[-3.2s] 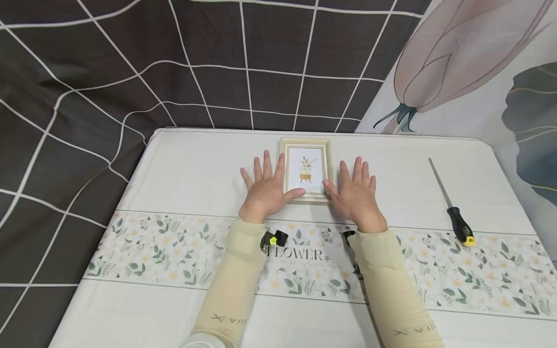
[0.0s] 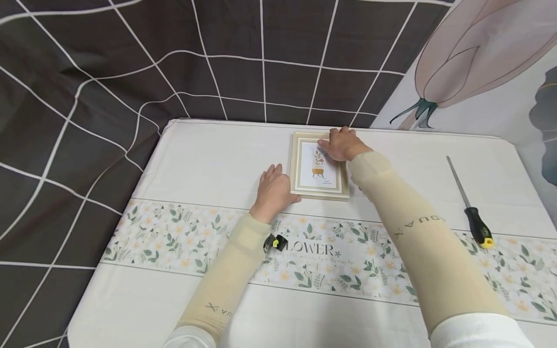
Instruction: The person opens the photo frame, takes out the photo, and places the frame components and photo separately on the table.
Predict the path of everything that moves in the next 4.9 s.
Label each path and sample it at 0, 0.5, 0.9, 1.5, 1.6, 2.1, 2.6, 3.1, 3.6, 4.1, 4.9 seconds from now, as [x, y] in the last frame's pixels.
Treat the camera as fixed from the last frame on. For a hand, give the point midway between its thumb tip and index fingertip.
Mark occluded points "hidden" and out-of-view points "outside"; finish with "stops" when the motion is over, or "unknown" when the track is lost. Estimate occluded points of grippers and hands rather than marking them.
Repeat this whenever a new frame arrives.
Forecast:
cream photo frame: [319, 164] [319, 166] [317, 163] [317, 160] [317, 159] [316, 157] [316, 153] [316, 151] stops
left hand: [298, 194] [298, 193] [299, 187] [299, 180] [299, 178] [299, 170] [301, 164] [306, 160] [311, 160] [313, 161] [304, 161]
right hand: [331, 134] [333, 130] [330, 128] [331, 122] [331, 121] [331, 120] [329, 117] [325, 116] [326, 110] [324, 112] [333, 113]

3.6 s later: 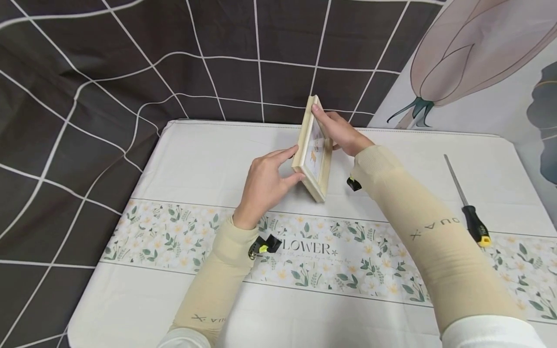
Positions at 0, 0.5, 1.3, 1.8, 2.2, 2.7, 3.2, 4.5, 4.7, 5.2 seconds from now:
cream photo frame: [313, 149] [314, 150] [315, 148] [315, 148] [314, 148] [314, 149] [314, 150] [316, 156] [317, 157] [318, 162]
left hand: [306, 159] [308, 161] [299, 161] [294, 164] [291, 165] [292, 166] [296, 170] [297, 179] [296, 178] [300, 182]
right hand: [322, 110] [320, 111] [329, 112] [331, 113] [334, 113] [337, 112] [342, 111] [351, 118] [351, 121] [350, 131]

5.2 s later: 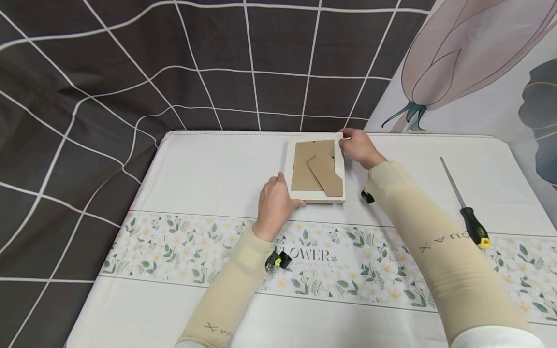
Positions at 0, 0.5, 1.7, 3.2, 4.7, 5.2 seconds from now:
left hand: [297, 188] [297, 189] [299, 192] [299, 170] stops
right hand: [345, 136] [346, 139] [347, 145] [461, 199] unknown

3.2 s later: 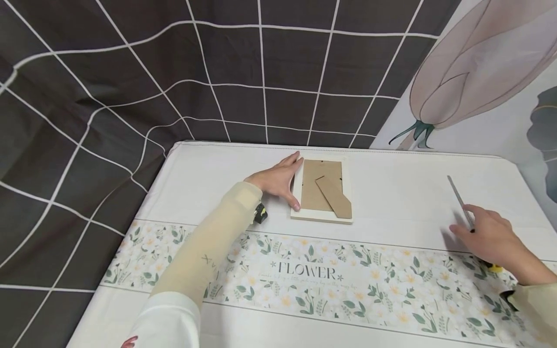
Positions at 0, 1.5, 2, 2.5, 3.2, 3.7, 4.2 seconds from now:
black and yellow screwdriver: [470, 220] hidden hidden [466, 215] [439, 207] [411, 203] [381, 201]

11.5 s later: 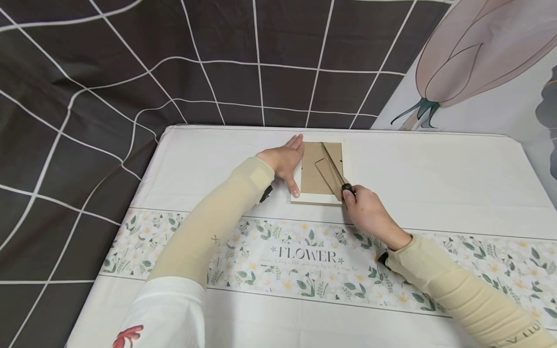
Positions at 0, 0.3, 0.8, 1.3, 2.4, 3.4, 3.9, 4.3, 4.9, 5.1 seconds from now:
black and yellow screwdriver: [345, 182] [344, 182] [344, 182] [344, 181] [346, 180] [351, 194] [342, 196] [343, 194] [350, 184] [353, 181]
right hand: [351, 196] [351, 196] [350, 195] [350, 195] [353, 194] [353, 208] [347, 214] [348, 214] [355, 199] [357, 193]

